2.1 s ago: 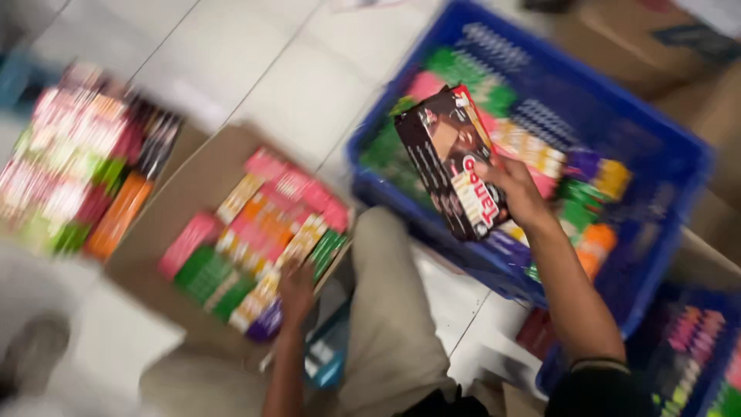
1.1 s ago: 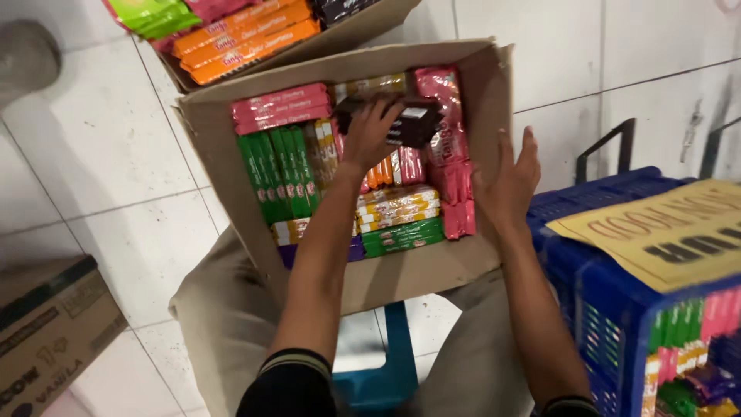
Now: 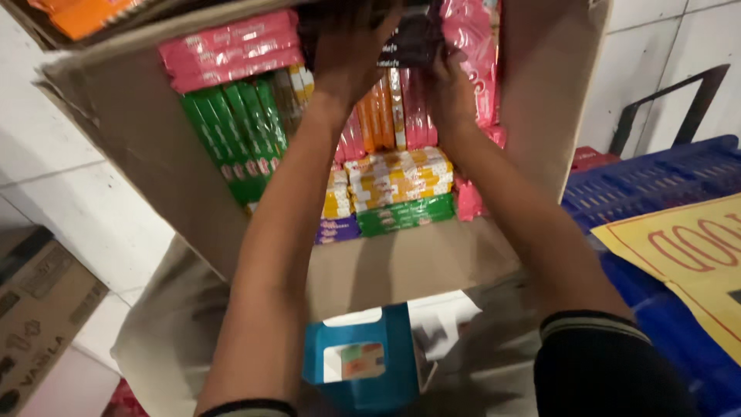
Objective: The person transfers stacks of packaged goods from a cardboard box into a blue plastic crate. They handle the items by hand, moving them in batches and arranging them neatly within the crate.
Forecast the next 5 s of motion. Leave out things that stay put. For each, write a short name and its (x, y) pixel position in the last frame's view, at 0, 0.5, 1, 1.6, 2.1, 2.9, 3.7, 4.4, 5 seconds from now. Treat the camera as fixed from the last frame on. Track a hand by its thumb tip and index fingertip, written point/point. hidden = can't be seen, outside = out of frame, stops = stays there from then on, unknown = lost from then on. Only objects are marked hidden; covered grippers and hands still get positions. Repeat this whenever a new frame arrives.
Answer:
stack of yellow-white Tango wafer packs: (666, 405) (666, 405) (666, 405) (666, 405) (666, 405) (666, 405) (664, 392) outside (533, 363)
left hand: (377, 70)/(401, 6) (368, 39)/(400, 1) unknown
right hand: (439, 93)/(429, 66) (414, 90)/(422, 39) (423, 76)/(408, 49) (389, 116)/(390, 79) (415, 238)/(411, 208) outside (623, 409)/(689, 374) outside (536, 398)/(546, 351)

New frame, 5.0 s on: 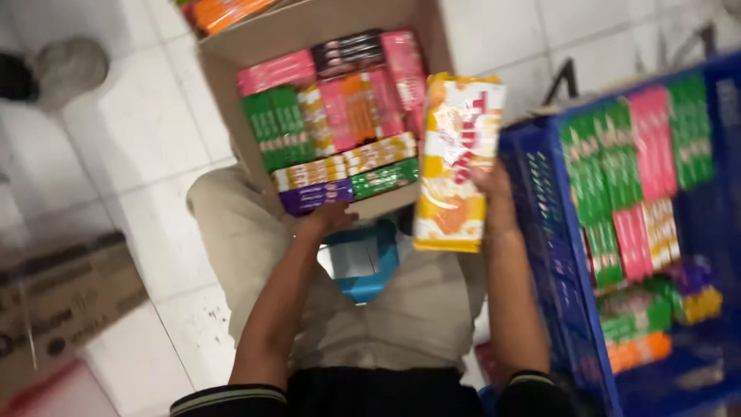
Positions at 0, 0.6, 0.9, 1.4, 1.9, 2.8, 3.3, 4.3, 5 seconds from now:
stack of yellow-white Tango wafer packs: (457, 162) (335, 116) (330, 111) (322, 113) (324, 126) stops
stack of purple Tango wafer packs: (601, 275) (601, 275) (601, 275) (601, 275) (601, 275) (601, 275) (575, 269) (639, 270) (418, 175)
left hand: (362, 216)/(348, 209) (325, 161)/(314, 138) (323, 163)/(314, 135) (322, 162)/(311, 135) (376, 189)/(363, 173) (368, 226)/(371, 215) (366, 218)/(370, 199) (356, 240)/(355, 219) (363, 199)/(352, 202)
right hand: (457, 169)/(469, 161) (322, 130)/(351, 108) (317, 125)/(342, 103) (316, 136)/(318, 114) (412, 165)/(410, 151) (588, 272)/(606, 242) (551, 280)/(569, 233) (623, 290)/(648, 246) (425, 168)/(431, 153)

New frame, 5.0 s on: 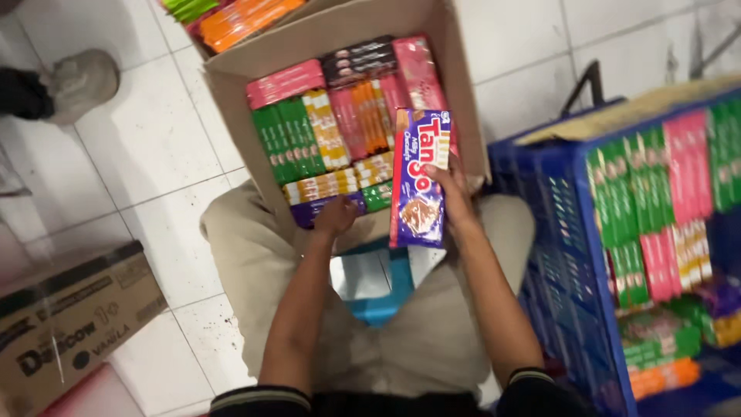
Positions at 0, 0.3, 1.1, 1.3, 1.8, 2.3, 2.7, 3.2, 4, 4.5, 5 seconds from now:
stack of purple Tango wafer packs: (420, 178) (377, 122) (347, 112) (346, 113) (364, 136) stops
stack of green Tango wafer packs: (660, 344) (660, 344) (660, 344) (660, 344) (660, 344) (660, 344) (660, 344) (645, 330) (674, 245) (625, 274) (410, 147)
left hand: (365, 200)/(355, 203) (341, 188)/(330, 173) (353, 176)/(331, 151) (350, 178)/(330, 153) (383, 200)/(369, 188) (383, 223)/(380, 212) (401, 263)/(402, 256) (380, 219)/(369, 208) (353, 298)/(351, 295) (401, 256)/(385, 241) (381, 208)/(375, 187)
right hand: (427, 172)/(434, 155) (359, 119)/(396, 98) (328, 123)/(344, 98) (335, 122)/(344, 101) (434, 141)/(434, 129) (612, 246)/(622, 234) (657, 312)/(669, 329) (607, 307)/(662, 328) (656, 253)/(698, 243) (623, 315)/(660, 260) (411, 171)/(433, 132)

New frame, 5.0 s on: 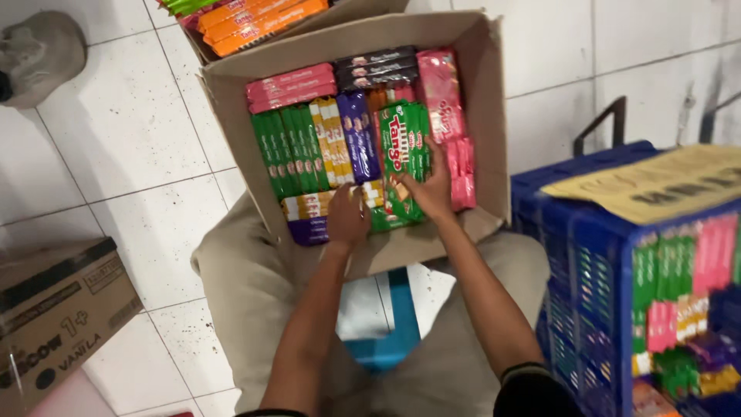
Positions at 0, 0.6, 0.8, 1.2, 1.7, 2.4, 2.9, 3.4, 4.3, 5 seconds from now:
stack of green Tango wafer packs: (405, 156) (386, 121) (388, 123) (394, 122) (384, 126) (485, 118) (405, 131) stops
stack of green Tango packs with yellow ends: (594, 237) (594, 237) (594, 237) (594, 237) (594, 237) (594, 237) (594, 237) (594, 237) (594, 237) (620, 275)
left hand: (367, 210)/(362, 188) (380, 189)/(372, 158) (381, 190)/(372, 158) (382, 183)/(371, 156) (384, 183)/(373, 155) (401, 118)/(367, 77) (349, 161)/(312, 142) (411, 256)/(418, 242) (569, 264)/(598, 278) (604, 281)/(609, 284)
right hand: (403, 180)/(430, 140) (381, 149)/(394, 117) (374, 152)/(394, 122) (384, 153)/(394, 124) (384, 138)/(407, 121) (481, 95)/(519, 79) (431, 153)/(445, 139) (529, 303)/(531, 280) outside outside

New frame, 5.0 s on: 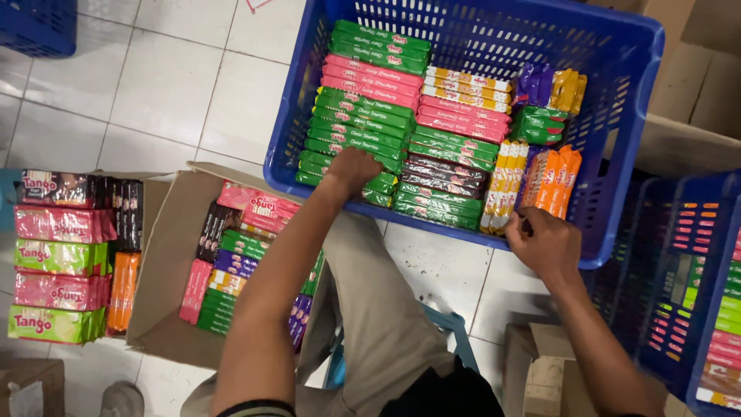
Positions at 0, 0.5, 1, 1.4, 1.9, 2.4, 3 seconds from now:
stack of green Tango packs with yellow ends: (345, 180) (367, 177) (367, 151) (298, 128) (231, 218) (232, 233) (237, 228)
left hand: (365, 184)/(375, 178) (363, 200)/(382, 164) (360, 181)/(355, 128) (280, 142)/(251, 100) (210, 226)/(217, 208) (237, 221)/(213, 238) (250, 206)/(227, 217)
right hand: (513, 219)/(522, 220) (515, 217)/(521, 219) (522, 217)/(529, 215) (542, 214)/(545, 212) (416, 179)/(414, 179) (249, 208)/(234, 202) (250, 203)/(254, 197)

